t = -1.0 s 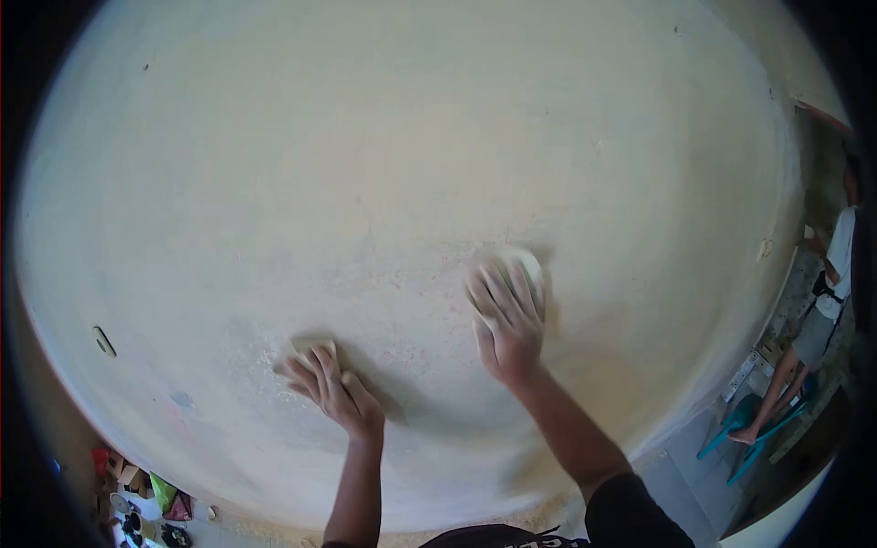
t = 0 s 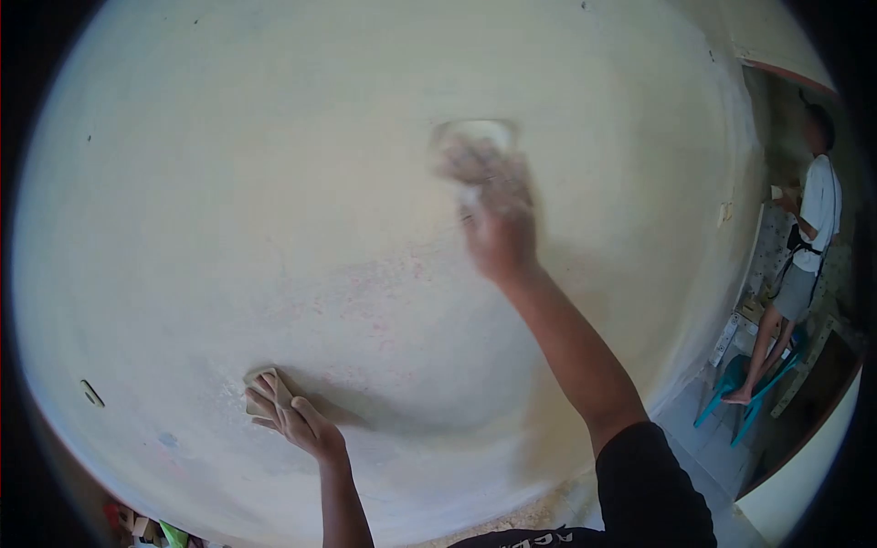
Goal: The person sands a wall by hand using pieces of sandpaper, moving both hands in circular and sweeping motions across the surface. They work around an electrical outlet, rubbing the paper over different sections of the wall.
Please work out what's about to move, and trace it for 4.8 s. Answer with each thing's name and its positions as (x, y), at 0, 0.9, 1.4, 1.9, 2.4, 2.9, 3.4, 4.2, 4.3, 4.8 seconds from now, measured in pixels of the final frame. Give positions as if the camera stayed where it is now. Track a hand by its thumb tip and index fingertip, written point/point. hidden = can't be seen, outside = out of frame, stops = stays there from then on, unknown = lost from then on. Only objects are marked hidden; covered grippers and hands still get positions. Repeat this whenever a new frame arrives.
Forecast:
folded brownish sandpaper piece: (265, 390) (459, 219) (484, 168) (465, 137) (347, 333) (210, 381) (134, 306) (97, 183) (97, 191) (101, 205)
rounded pale sandpaper piece: (474, 152) (622, 203) (622, 217) (624, 219) (641, 184) (427, 142) (234, 202) (190, 136) (258, 73) (285, 161)
left hand: (293, 398)/(271, 375) (488, 235)/(473, 199) (511, 190)/(500, 151) (498, 170)/(490, 127) (382, 351)/(365, 320) (237, 394)/(221, 369) (157, 317)/(145, 285) (118, 159)/(104, 130) (116, 175)/(106, 142) (124, 191)/(113, 159)
right hand: (463, 202)/(445, 161) (610, 234)/(609, 204) (613, 244)/(611, 219) (614, 246)/(611, 220) (623, 202)/(626, 173) (405, 198)/(395, 143) (247, 246)/(210, 219) (189, 167)/(164, 149) (252, 99)/(228, 76) (277, 192)/(246, 150)

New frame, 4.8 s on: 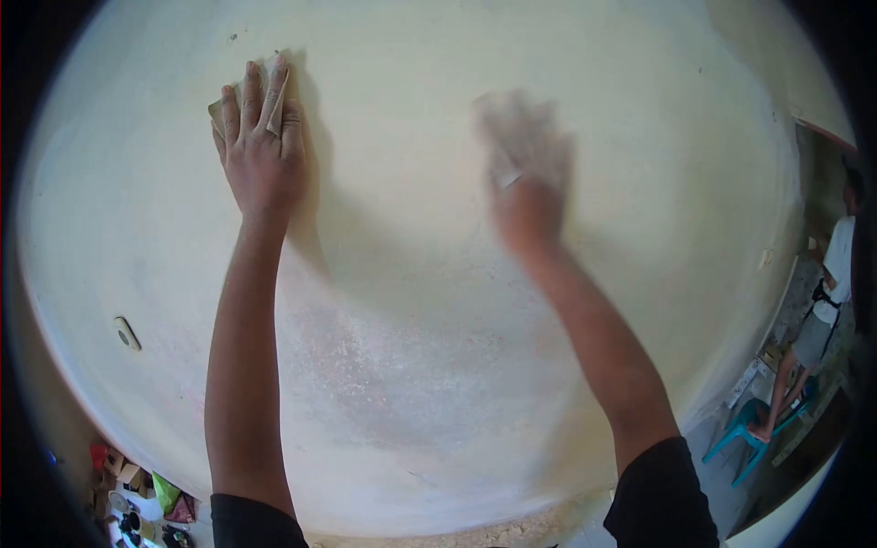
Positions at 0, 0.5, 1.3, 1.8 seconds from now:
folded brownish sandpaper piece: (251, 107) (252, 116) (475, 109) (628, 151)
rounded pale sandpaper piece: (515, 134) (610, 163) (702, 216) (703, 219)
left hand: (291, 101)/(286, 61) (282, 114)/(283, 75) (496, 127)/(499, 85) (638, 173)/(642, 142)
right hand: (490, 158)/(480, 110) (594, 183)/(586, 147) (692, 227)/(689, 203) (692, 234)/(691, 210)

